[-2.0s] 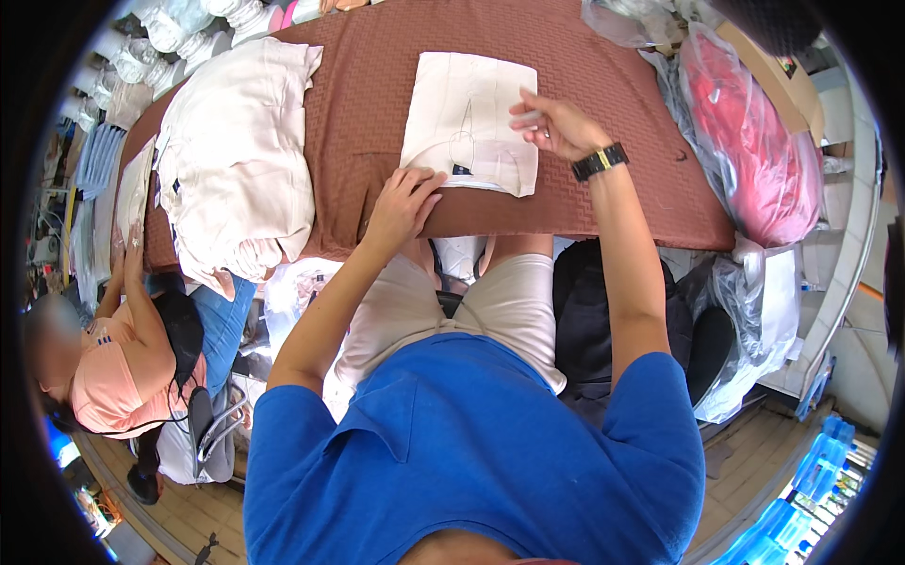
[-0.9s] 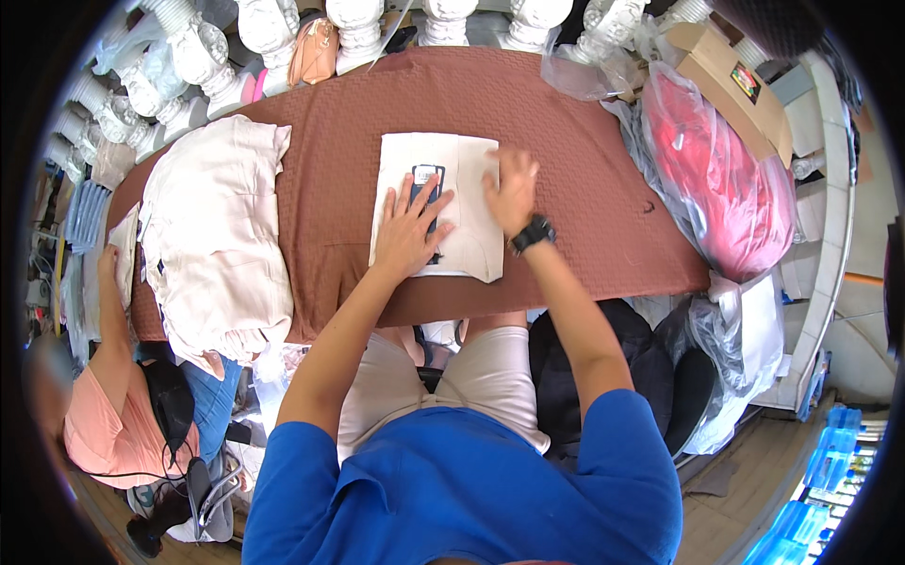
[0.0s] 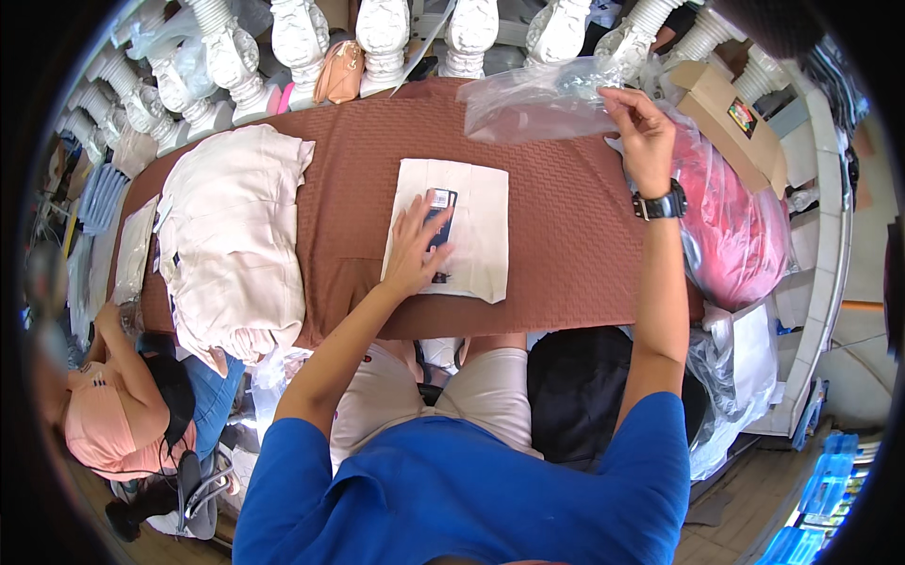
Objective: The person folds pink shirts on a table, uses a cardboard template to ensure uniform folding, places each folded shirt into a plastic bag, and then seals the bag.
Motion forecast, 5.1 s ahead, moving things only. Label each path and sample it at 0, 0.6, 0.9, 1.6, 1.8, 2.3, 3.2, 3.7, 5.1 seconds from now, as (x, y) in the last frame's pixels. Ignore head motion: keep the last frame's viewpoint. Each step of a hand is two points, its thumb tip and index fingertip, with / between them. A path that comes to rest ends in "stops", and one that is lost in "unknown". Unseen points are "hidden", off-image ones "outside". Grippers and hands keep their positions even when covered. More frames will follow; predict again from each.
folded pale pink shirt with navy tag: (450, 226) (450, 226) (450, 226) (450, 226) (450, 226) (450, 226) (453, 228) (444, 251) (454, 248)
clear plastic bag: (540, 103) (468, 337) (452, 292) (506, 244) (510, 193) (479, 114) (473, 168) (473, 168) (452, 134)
left hand: (451, 241)/(448, 208) (420, 193)/(404, 166) (389, 170)/(392, 162) (424, 151)/(423, 149) (462, 78)/(461, 75) (426, 120)/(417, 96) (423, 261)/(419, 249) (410, 279)/(376, 254) (455, 169)/(450, 167)
right hand: (609, 105)/(603, 92) (486, 185)/(471, 143) (501, 190)/(492, 146) (527, 137)/(533, 136) (552, 81)/(556, 81) (533, 136)/(527, 121) (509, 212)/(512, 208) (505, 220)/(506, 213) (499, 157)/(514, 169)

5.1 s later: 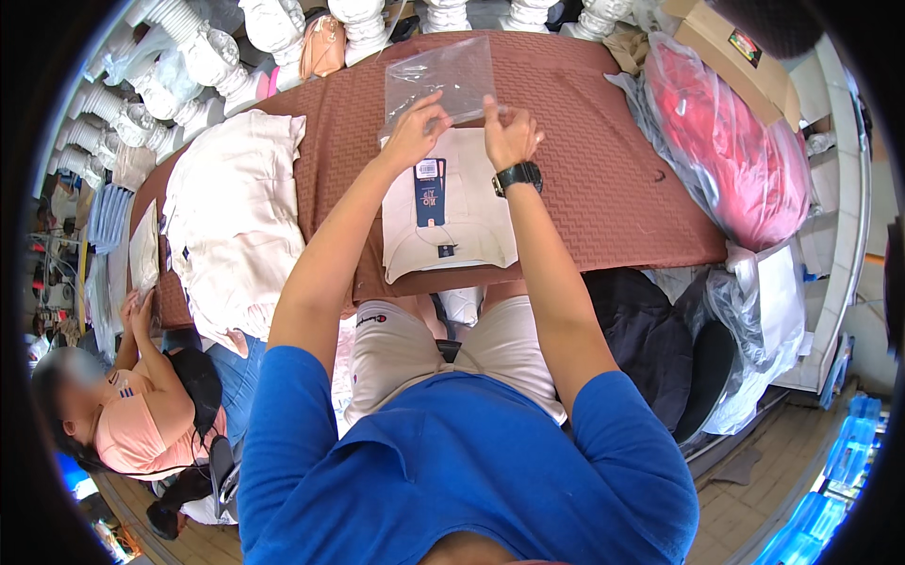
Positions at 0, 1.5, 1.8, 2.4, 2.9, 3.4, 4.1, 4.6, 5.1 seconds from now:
folded pale pink shirt with navy tag: (447, 198) (447, 198) (447, 198) (471, 200) (482, 207) (480, 207) (463, 202) (452, 197) (458, 195)
clear plastic bag: (438, 85) (454, 71) (479, 80) (482, 74) (470, 89) (471, 95) (469, 94) stops
left hand: (448, 119)/(443, 118) (449, 115)/(448, 103) (435, 101)/(432, 101) (430, 96)/(430, 98) (466, 134)/(466, 115) (453, 134)/(453, 127) (507, 141)/(512, 128) (504, 145)/(511, 133) (508, 152)/(516, 140)
right hand: (491, 102)/(511, 113) (513, 105)/(519, 104) (473, 146)/(492, 143) (515, 158)/(528, 149) (526, 164)/(538, 159) (525, 162)/(537, 155) (513, 143)/(504, 133) (505, 152)/(508, 135) (510, 153)/(520, 148)

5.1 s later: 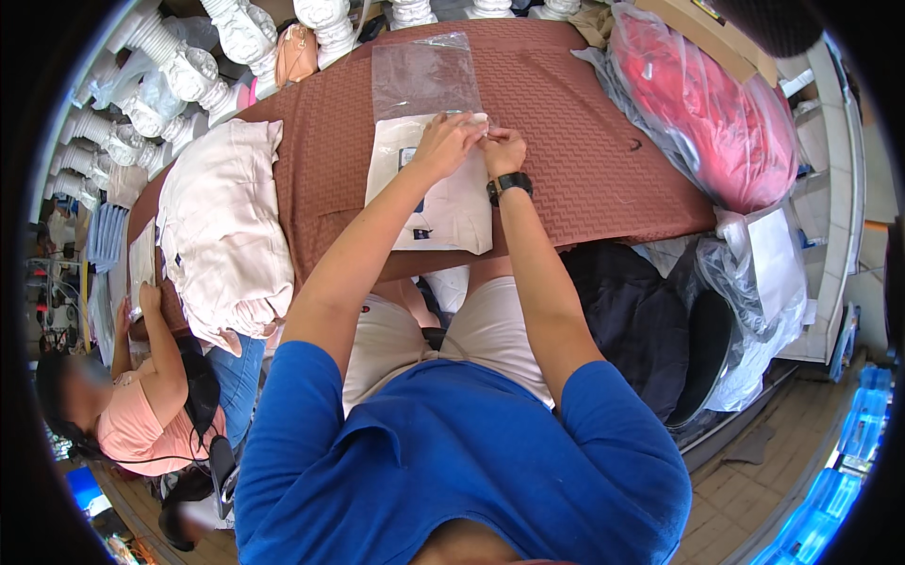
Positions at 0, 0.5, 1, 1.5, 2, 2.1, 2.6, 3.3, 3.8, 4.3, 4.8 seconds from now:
folded pale pink shirt with navy tag: (430, 181) (431, 177) (431, 182) (428, 169) (421, 163) (419, 161) (415, 169) (425, 151) (429, 151) (430, 144) (426, 142)
clear plastic bag: (426, 83) (430, 97) (424, 105) (423, 101) (424, 99) (426, 96) (433, 98) (448, 95) (451, 95) (445, 103) (430, 118)
left hand: (475, 133)/(483, 122) (458, 166)/(468, 146) (388, 211)/(373, 208) (367, 200)/(391, 187) (406, 197)/(397, 179) (416, 195)/(400, 177) (414, 198)/(404, 182) (426, 178)/(399, 155) (433, 176)/(402, 153) (436, 172)/(399, 149) (426, 160)/(402, 147)
right hand: (480, 135)/(490, 130) (483, 141)/(506, 130) (470, 199)/(488, 195) (473, 190)/(472, 191) (462, 187)/(461, 187) (455, 187)/(454, 187) (443, 163)/(441, 124) (435, 157)/(429, 133) (445, 141)/(431, 122) (438, 161)/(426, 132) (413, 175)/(406, 150)

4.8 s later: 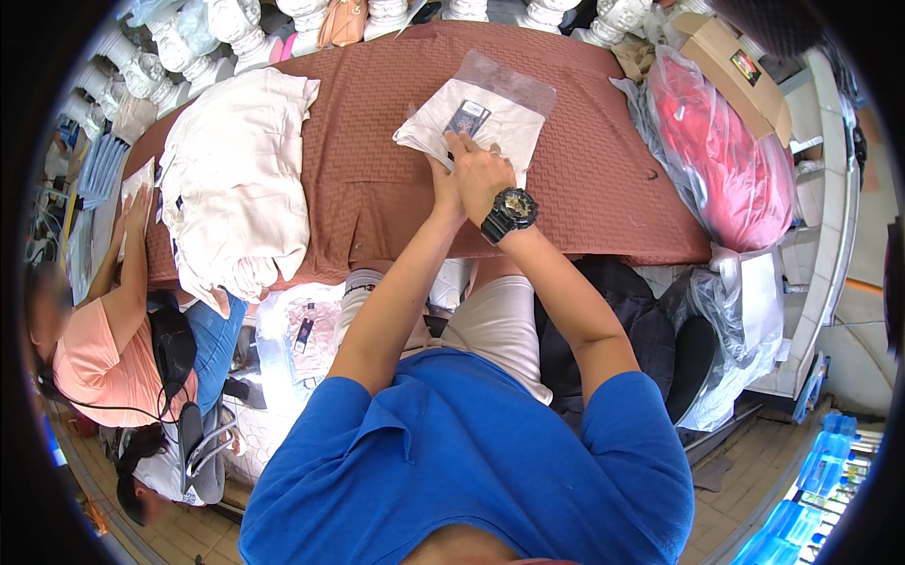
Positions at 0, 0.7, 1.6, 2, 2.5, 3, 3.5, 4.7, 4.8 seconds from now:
folded pale pink shirt with navy tag: (470, 133) (439, 114) (446, 148) (445, 150) (450, 136) stops
clear plastic bag: (484, 110) (439, 119) (445, 170) (444, 170) (448, 164) stops
left hand: (469, 149)/(443, 132) (450, 105)/(418, 84) (464, 211)/(491, 188) (481, 202)/(489, 172) (482, 193)/(487, 174) (468, 225)/(488, 202) (396, 211)/(404, 188) (384, 210)/(388, 198) (386, 209)/(388, 198)
right hand: (460, 160)/(457, 134) (440, 174)/(427, 128) (493, 216)/(513, 196) (495, 232)/(502, 227) (495, 232)/(499, 235) (496, 219)/(508, 185) (499, 188)/(503, 165) (512, 214)/(502, 201) (515, 214)/(506, 203)

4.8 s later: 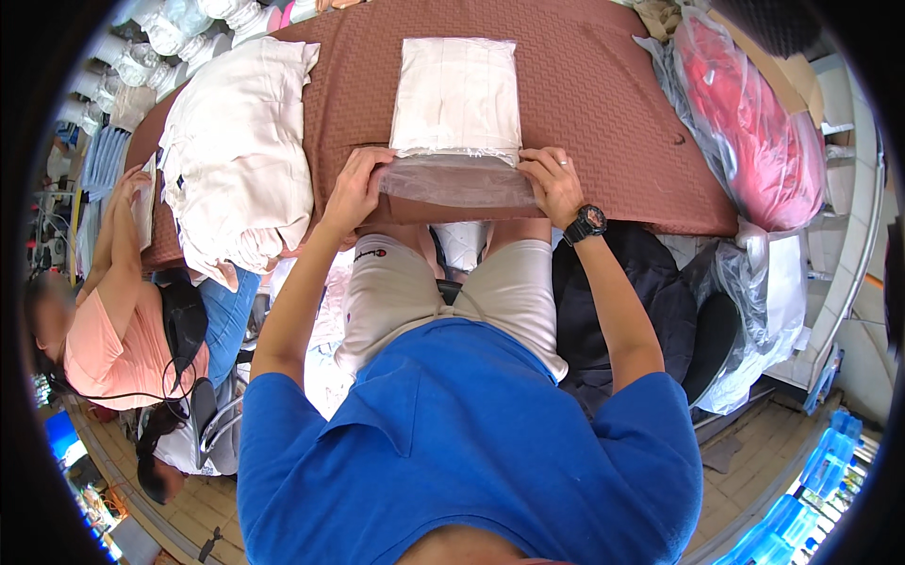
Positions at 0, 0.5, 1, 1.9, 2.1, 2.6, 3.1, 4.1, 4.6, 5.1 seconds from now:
folded pale pink shirt with navy tag: (457, 96) (457, 96) (457, 96) (455, 86) (452, 5) (455, 101) (456, 109) stops
clear plastic bag: (457, 120) (457, 123) (456, 126) (457, 66) outside (457, 131) (457, 131) (455, 114) stops
left hand: (391, 172)/(392, 161) (397, 167)/(402, 157) (410, 176)/(408, 165) outside outside (412, 188)/(413, 166) (398, 175)/(397, 174) (401, 143)/(392, 159) (397, 140)/(375, 152) (458, 116)/(451, 82)
right hand: (530, 175)/(520, 163) (522, 172)/(513, 159) (521, 177)/(520, 160) outside outside (525, 181)/(522, 162) (524, 175)/(523, 171) (517, 137)/(528, 150) (518, 140)/(541, 137) (469, 117)/(471, 85)

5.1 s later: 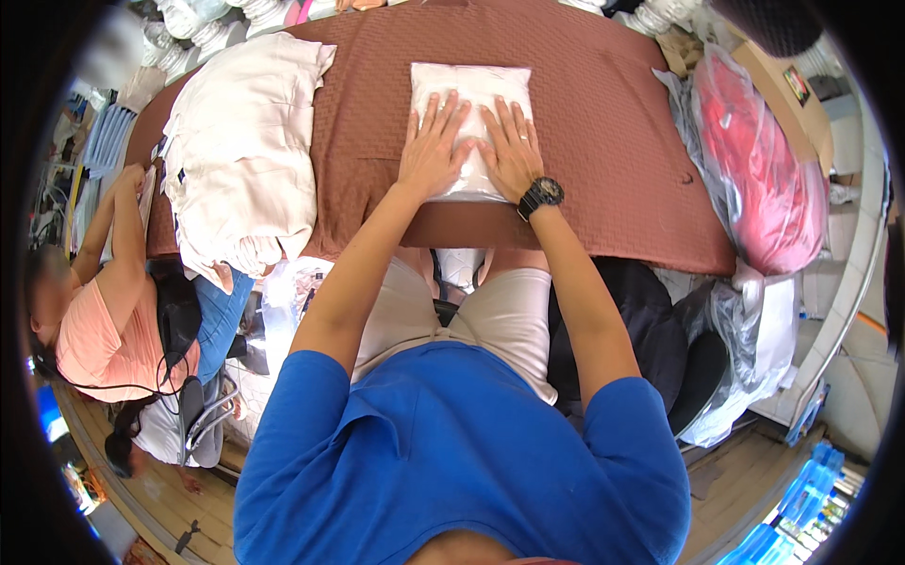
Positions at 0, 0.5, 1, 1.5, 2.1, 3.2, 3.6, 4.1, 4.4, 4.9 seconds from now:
left hand: (472, 139)/(469, 103) (475, 143)/(471, 108) (474, 144)/(471, 110) (473, 145)/(470, 110) (472, 146)/(470, 110) (471, 107)/(467, 83) (466, 115)/(465, 85) (469, 124)/(471, 95) (468, 124)/(470, 96) (460, 95)/(451, 69)

